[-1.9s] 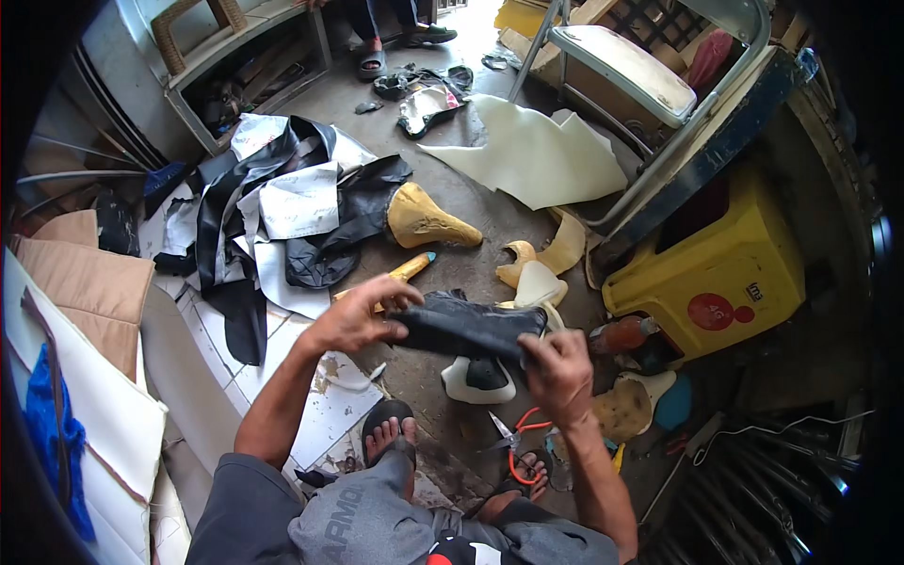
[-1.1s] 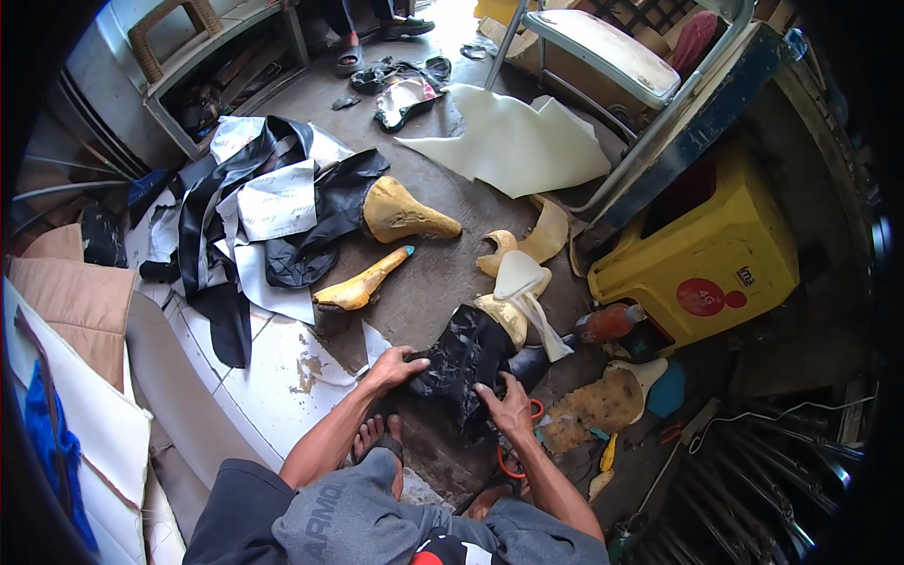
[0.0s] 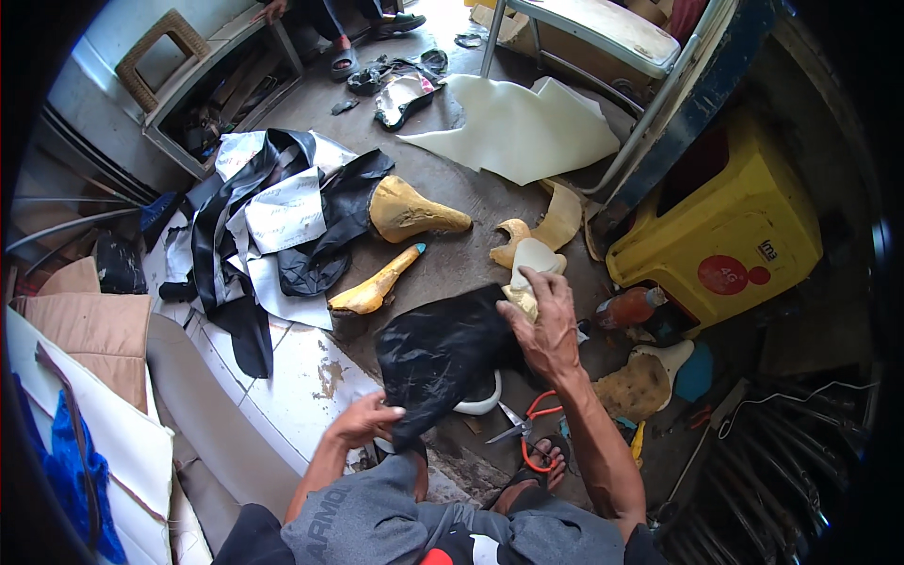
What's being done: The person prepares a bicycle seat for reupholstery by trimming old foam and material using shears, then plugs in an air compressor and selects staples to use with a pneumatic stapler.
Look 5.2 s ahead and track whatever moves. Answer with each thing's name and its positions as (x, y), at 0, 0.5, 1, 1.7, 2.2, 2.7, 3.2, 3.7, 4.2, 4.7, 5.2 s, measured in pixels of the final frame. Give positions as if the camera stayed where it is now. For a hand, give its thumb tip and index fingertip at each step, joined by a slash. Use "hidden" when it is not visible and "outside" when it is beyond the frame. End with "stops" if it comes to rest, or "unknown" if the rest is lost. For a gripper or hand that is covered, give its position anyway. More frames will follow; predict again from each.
black vinyl seat cover piece: (441, 353) (456, 377) (458, 378) (474, 366) (477, 367) (486, 371) (479, 379) (451, 382) (426, 373) (422, 369) (420, 365)
left hand: (401, 411)/(405, 399) (417, 373)/(399, 365) (427, 387)/(422, 377) (423, 394)/(423, 391) (426, 393)/(424, 385) (462, 376)/(440, 357) (440, 359)/(437, 368) (414, 360)/(446, 367) (381, 357)/(406, 364) (373, 349)/(386, 353) (511, 359)/(510, 360)
right hand: (506, 311)/(520, 278) (467, 417)/(480, 420) (464, 419)/(470, 414) (512, 380)/(526, 373) (506, 396)/(525, 382) (508, 398)/(525, 386) (502, 381)/(518, 379) (480, 378)/(495, 387) (496, 361)/(516, 337) (599, 357)/(614, 349) (682, 398)/(687, 393)

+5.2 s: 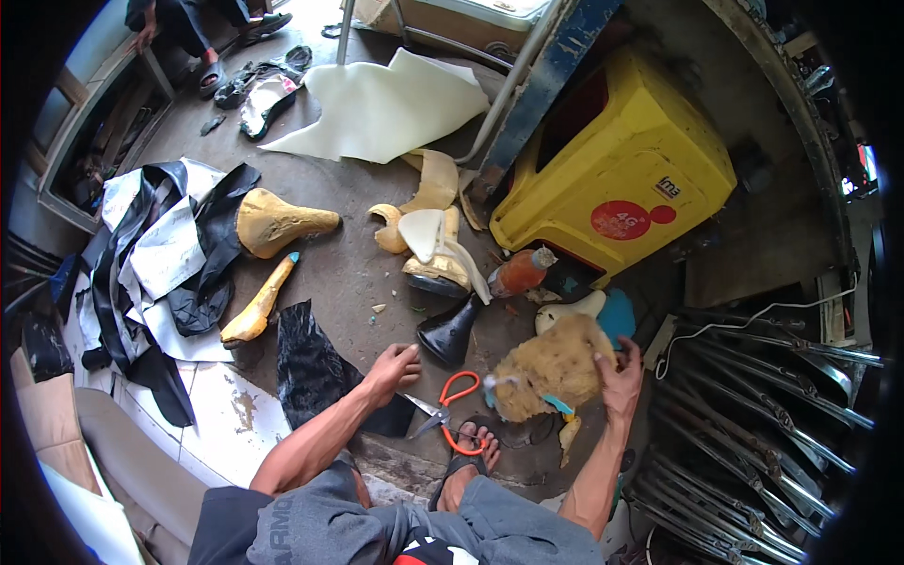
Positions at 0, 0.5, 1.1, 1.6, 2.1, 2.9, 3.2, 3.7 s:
black plastic saddle shell: (446, 335) (433, 339) (436, 367) (447, 386) (451, 390) (422, 395) (437, 380) hidden
worn yellow ribbed foam sheet: (554, 367) (645, 357) (565, 337) (498, 338) (568, 333) (454, 341) (466, 329) (462, 323)
left hand: (413, 349)/(413, 349) (413, 359)/(418, 343) (414, 378)/(422, 365) (432, 387)/(443, 377) (422, 395)/(433, 388) (427, 383)/(429, 365) (437, 391)/(436, 365) (438, 393)/(435, 357)
right hand: (603, 353)/(608, 346) (670, 367)/(673, 361) (601, 362)/(616, 349) (498, 395)/(494, 377) (609, 354)/(618, 343) (476, 407)/(465, 394) (491, 395)/(489, 382) (476, 410)/(462, 396)

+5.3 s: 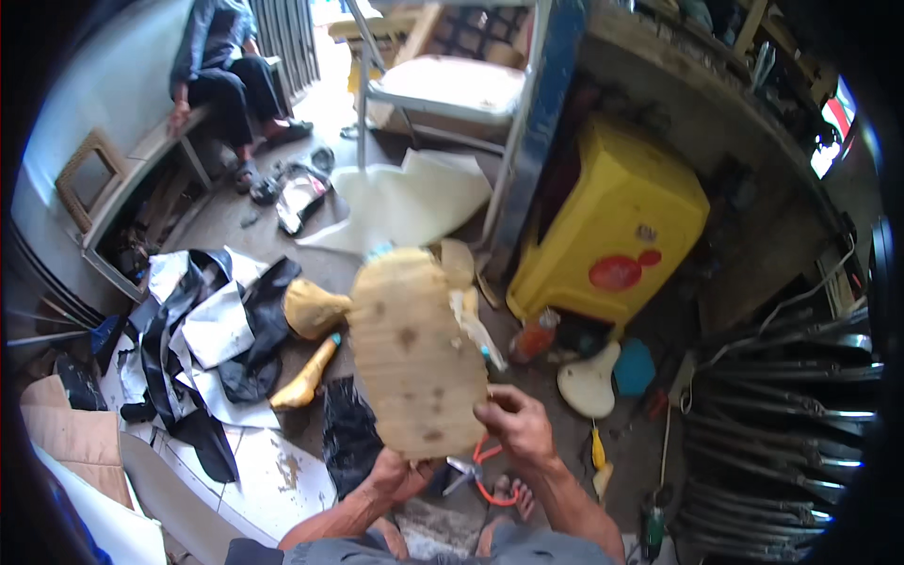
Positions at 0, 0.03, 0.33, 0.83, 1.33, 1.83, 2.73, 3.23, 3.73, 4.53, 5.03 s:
worn yellow ribbed foam sheet: (417, 353) (416, 355) (460, 342) (455, 342) (452, 351) (450, 355) (423, 373) (415, 376) (434, 394) (433, 407) (447, 414)
left hand: (420, 445)/(432, 423) (418, 443)/(432, 422) (409, 429)/(423, 411) (414, 395)/(416, 389) (414, 394)/(416, 393) (414, 404)/(424, 402) (401, 381)/(404, 363) (390, 384)/(396, 363) (414, 396)/(418, 381) (427, 411)/(431, 395) (437, 423)/(454, 409)
right hand: (481, 415)/(483, 395) (481, 414)/(482, 393) (506, 405)/(504, 389) (501, 406)/(500, 391) (497, 412)/(493, 398) (507, 415)/(501, 400) (486, 422)/(480, 408) (488, 418)/(479, 403) (490, 390)/(501, 361) (459, 395)/(452, 394) (471, 390)/(455, 411)

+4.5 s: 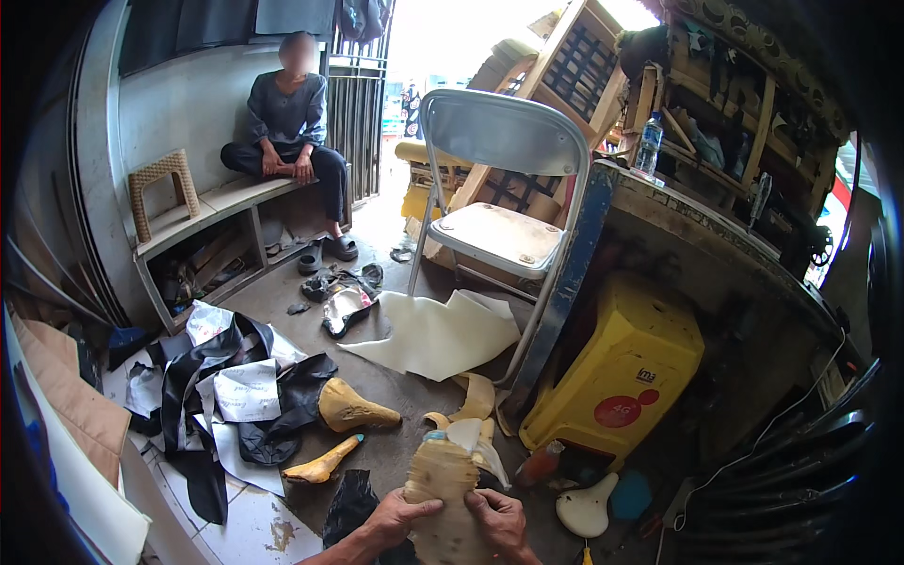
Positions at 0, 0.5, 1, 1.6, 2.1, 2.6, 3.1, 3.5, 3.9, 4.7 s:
black plastic saddle shell: hidden hidden hidden hidden hidden (417, 508) (422, 511) (424, 513) (425, 512) (396, 499)
worn yellow ribbed foam sheet: (444, 501) (453, 511) (458, 520) (480, 504) (427, 490) (411, 461) (415, 454) (414, 455) (415, 455) (392, 449)
left hand: (437, 503)/(442, 493) (445, 515)/(460, 507) (447, 523)/(464, 519) (486, 530)/(466, 491) (425, 474)/(405, 457) (393, 472)/(419, 473) (394, 482)/(424, 480) (409, 491)/(428, 488) (407, 492)/(429, 491) (369, 468)/(396, 464)
right hand: (470, 493)/(462, 494) (478, 494)/(459, 512) (482, 494)/(461, 508) (481, 503)/(470, 506) (451, 509)/(448, 510) (436, 521)/(440, 504) (449, 517)/(452, 503) (450, 515)/(459, 499) (472, 505)/(476, 499) outside

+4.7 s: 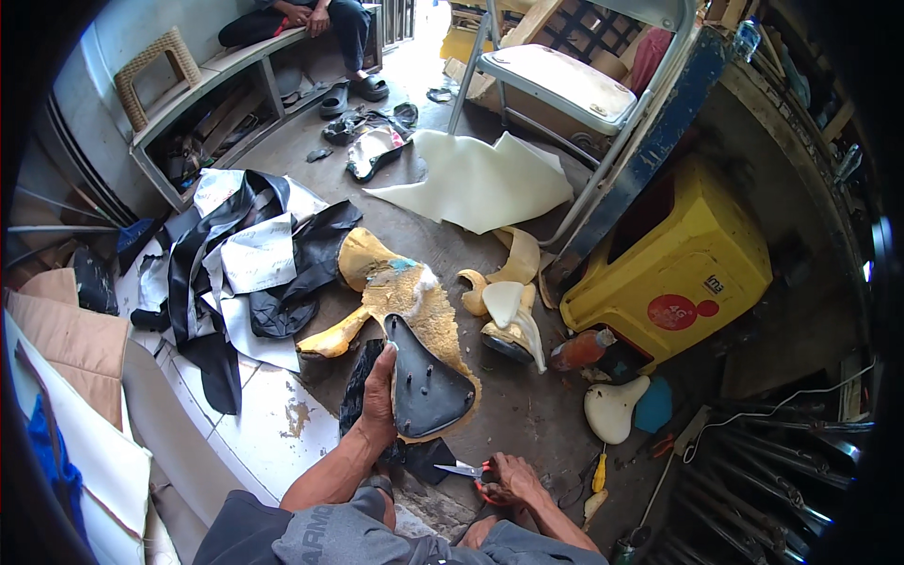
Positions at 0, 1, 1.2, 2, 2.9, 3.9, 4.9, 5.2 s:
black plastic saddle shell: (422, 386) (422, 392) (432, 398) (464, 418) (442, 425) (462, 444) stops
worn yellow ribbed foam sheet: (422, 322) (434, 327) (448, 329) (480, 343) (457, 347) (474, 367) stops
orange-handled shears: (480, 475) (517, 443) (504, 439) (503, 444) (509, 440) (513, 446) (501, 440) (500, 440)
left hand: (393, 346)/(425, 339) (394, 348)/(426, 346) (415, 357)/(445, 358) (457, 390)/(467, 372) (446, 373)/(451, 361) (462, 393)/(462, 383) (465, 395)/(457, 362) (464, 395)/(457, 361)
right hand: (487, 488)/(496, 459) (504, 466)/(532, 443) (490, 467)/(517, 435) (483, 462)/(509, 438) (502, 462)/(520, 433) (504, 455)/(518, 434) (498, 447)/(508, 431) (496, 446)/(502, 432)

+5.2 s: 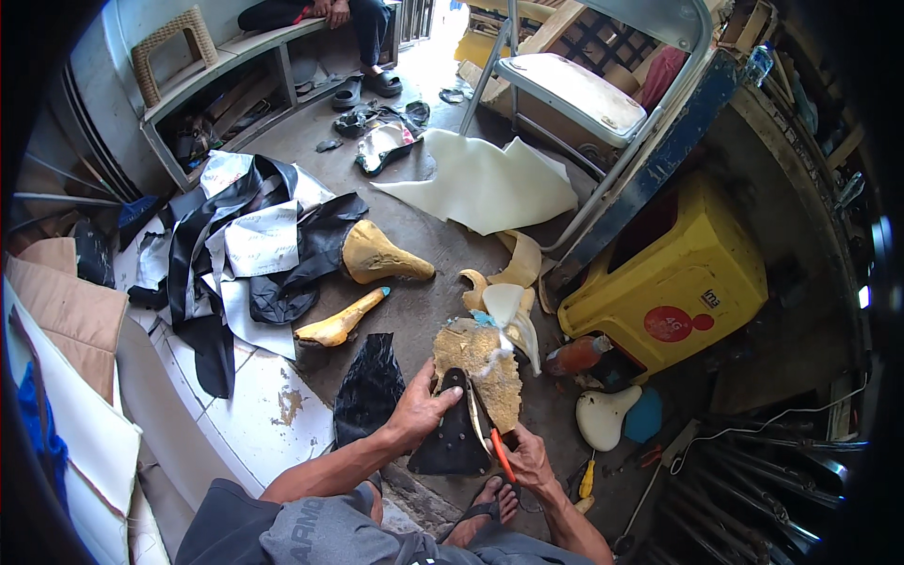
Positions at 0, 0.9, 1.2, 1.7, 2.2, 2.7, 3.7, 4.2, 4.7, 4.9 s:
black plastic saddle shell: (451, 436) (424, 445) (418, 445) (407, 433) (408, 406) (464, 363) (417, 327) (368, 306) (382, 315) (392, 316)
worn yellow ribbed foam sheet: (477, 364) (484, 378) (485, 391) (482, 388) (419, 343) (498, 361) (459, 357) (417, 315) (429, 324) (439, 326)
orange-handled shears: (493, 438) (518, 440) (527, 444) (528, 442) (538, 415) (508, 398) (504, 414) (459, 440) (462, 420) (466, 420)
left hand: (461, 391)/(455, 356) (463, 410)/(473, 385) (458, 417)/(469, 401) (434, 368)/(461, 385) (401, 352)/(429, 363) (404, 372)/(459, 374) (440, 366)/(434, 349) (407, 335)/(394, 311) (415, 350)/(403, 328) (421, 354)/(410, 329)
right hand: (489, 443)/(496, 431) (511, 445)/(518, 417) (520, 448)/(525, 423) (524, 442)/(531, 424) (503, 433)/(524, 415) (486, 403)/(509, 389) (504, 411)/(521, 403) (438, 446)/(465, 436) (442, 431)/(471, 421) (447, 434)/(480, 423)

